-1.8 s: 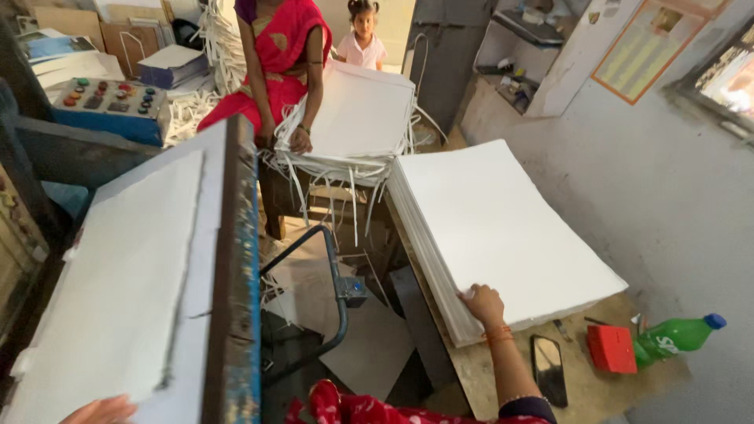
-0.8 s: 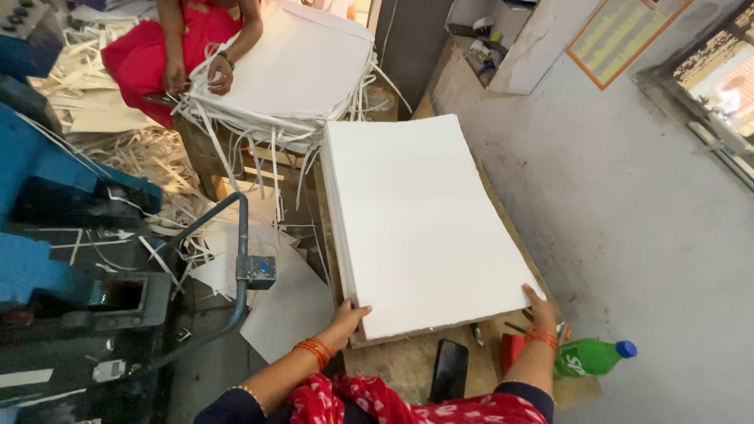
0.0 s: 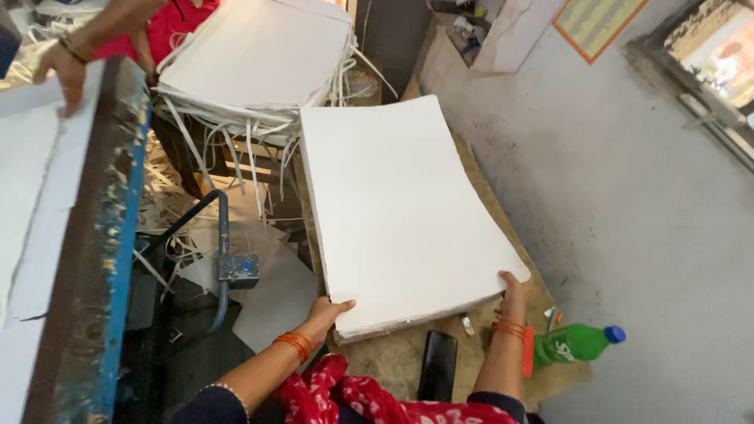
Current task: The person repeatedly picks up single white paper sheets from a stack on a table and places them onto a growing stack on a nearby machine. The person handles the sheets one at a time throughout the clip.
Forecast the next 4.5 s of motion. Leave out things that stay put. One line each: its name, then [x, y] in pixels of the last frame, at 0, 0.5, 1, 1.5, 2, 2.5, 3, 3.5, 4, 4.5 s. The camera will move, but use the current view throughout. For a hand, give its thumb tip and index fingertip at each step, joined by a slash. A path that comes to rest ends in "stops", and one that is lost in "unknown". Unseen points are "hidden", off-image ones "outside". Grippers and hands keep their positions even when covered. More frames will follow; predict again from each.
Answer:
stack of white paper sheets: [401, 218] [383, 218] [381, 225] [366, 221] [368, 224] [353, 237] stops
white paper sheet: hidden hidden hidden hidden hidden [374, 211] [397, 236] [407, 253] [390, 211] [377, 198]
left hand: [352, 301]/[347, 297] [332, 312]/[331, 307] [314, 320]/[312, 309] [310, 328]/[312, 324] [319, 315]/[323, 310] [326, 308]/[334, 295] [348, 331]/[344, 311] [352, 328]/[353, 312] [337, 321]/[344, 313] [300, 317]/[314, 313]
right hand: [499, 264]/[515, 253] [498, 267]/[516, 269] [483, 274]/[505, 279] [486, 277]/[503, 277] [497, 268]/[508, 264] [378, 259]/[393, 249] [343, 293]/[360, 276] [359, 292]/[369, 279] [321, 302]/[347, 285] [301, 298]/[306, 295]

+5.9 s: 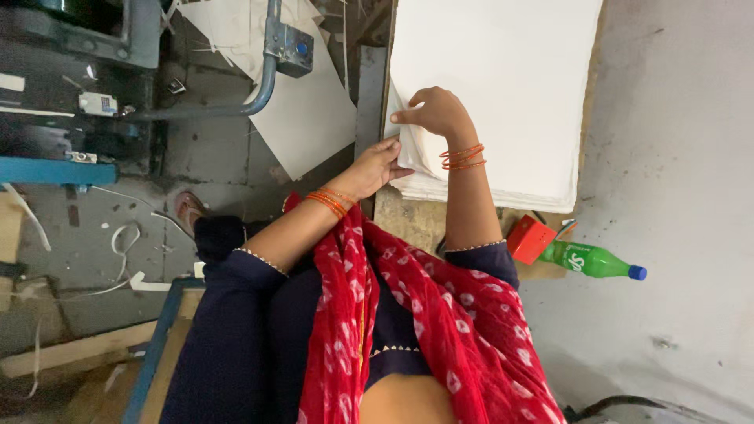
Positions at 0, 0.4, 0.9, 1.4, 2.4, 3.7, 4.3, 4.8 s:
white paper sheet: [492, 94] [493, 98] [494, 88] [500, 81] [502, 86] [466, 7] outside outside
left hand: [398, 142]/[414, 142] [398, 147]/[400, 128] [414, 138]/[411, 139] [415, 136]/[425, 130] [407, 140]/[400, 123] [286, 57]/[297, 41] outside outside
right hand: [395, 121]/[415, 107] [404, 121]/[417, 111] [405, 113]/[422, 118] [408, 111]/[425, 112] [404, 109]/[424, 112] [439, 117]/[439, 106] [412, 65]/[417, 32] [192, 19]/outside

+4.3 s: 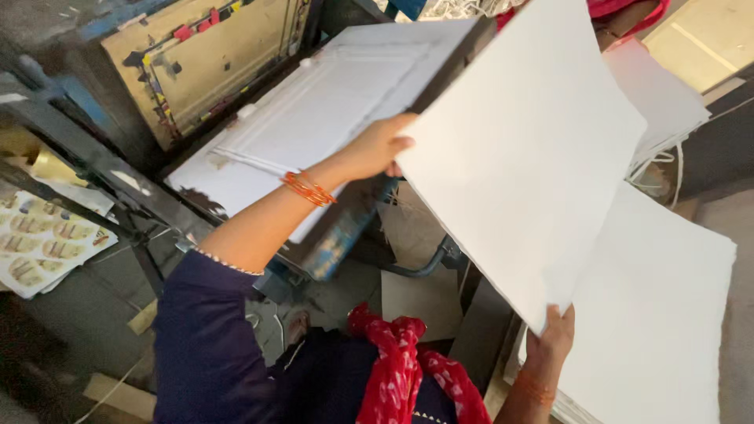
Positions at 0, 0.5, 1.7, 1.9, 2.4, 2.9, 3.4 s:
white paper sheet: [530, 159] [383, 151] [337, 217] hidden hidden hidden hidden
white paper sheet: [654, 318] [654, 318] [645, 392] [634, 395] [617, 399] [609, 384] [586, 303]
left hand: [408, 144]/[419, 129] [274, 165]/[263, 166] unknown
right hand: [551, 307]/[557, 288] [415, 234]/[418, 222] [541, 376]/[566, 374] [541, 375]/[561, 373] [520, 366]/[546, 365] [511, 356]/[535, 358] outside

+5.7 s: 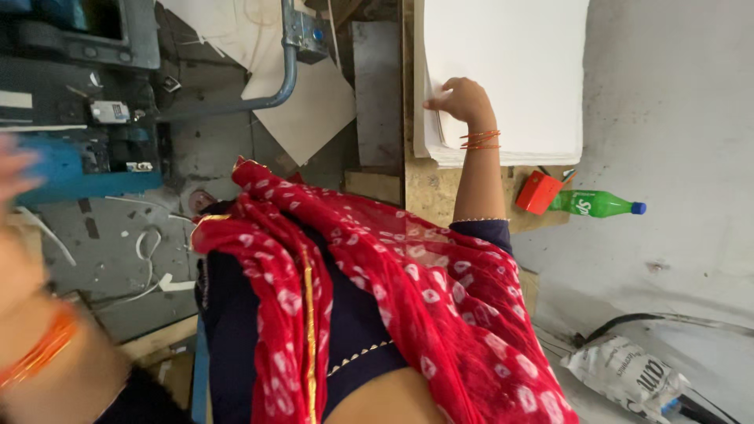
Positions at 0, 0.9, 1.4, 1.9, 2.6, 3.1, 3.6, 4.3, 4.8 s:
white paper sheet: [507, 77] [498, 71] [504, 4] outside outside outside hidden hidden hidden
white paper sheet: hidden hidden hidden [547, 12] [547, 12] outside [523, 70] outside [436, 41]
left hand: [36, 193]/outside [414, 125]/[409, 108] [404, 111]/[411, 102] [172, 5]/outside outside unknown
right hand: [424, 107]/[445, 90] [406, 105]/[429, 93] [519, 126]/[529, 122] [450, 127]/[459, 104] [256, 56]/[249, 47] [436, 82]/[467, 75] [438, 99]/[453, 91] [440, 75]/[441, 76] [490, 163]/[496, 155]

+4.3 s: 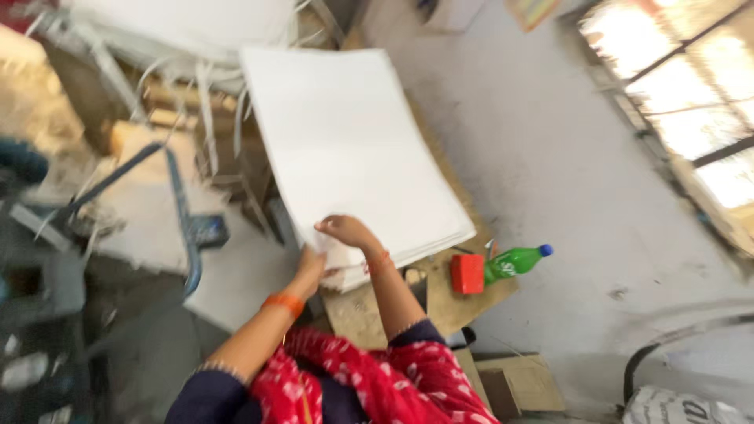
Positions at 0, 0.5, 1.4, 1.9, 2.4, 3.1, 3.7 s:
white paper sheet: [348, 155] [306, 204] outside outside hidden hidden hidden
white paper sheet: hidden [252, 161] [252, 161] [252, 161] [348, 176] [360, 199] [349, 165]
left hand: [328, 248]/[327, 234] [214, 297]/[210, 283] outside outside outside [307, 278]/[307, 266] [322, 253]/[325, 239]
right hand: [313, 226]/[322, 225] [400, 273]/[405, 263] [123, 239]/[124, 218] [218, 199]/[224, 192] [327, 230]/[341, 218] [321, 239]/[335, 229] [366, 224]/[371, 216]

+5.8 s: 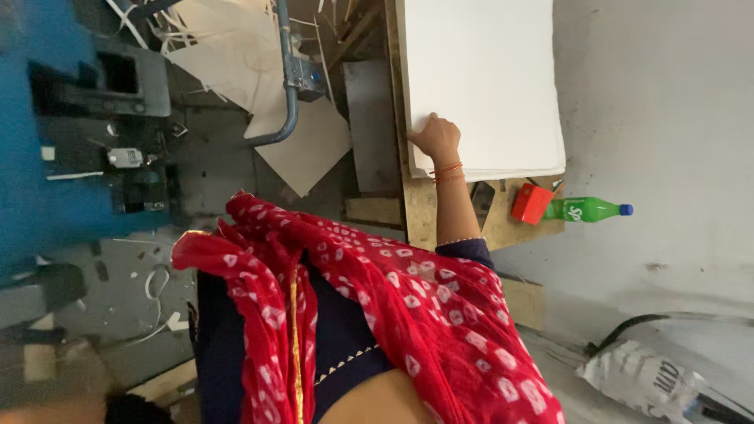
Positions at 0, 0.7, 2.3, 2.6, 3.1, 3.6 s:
white paper sheet: [483, 82] [469, 78] outside outside outside hidden
white paper sheet: hidden hidden [467, 34] [467, 34] [488, 28] [490, 84]
right hand: [408, 130]/[430, 125] [393, 122]/[413, 126] [244, 46]/[233, 26] [260, 83]/[254, 72] [413, 114]/[439, 105] [420, 122]/[431, 113]

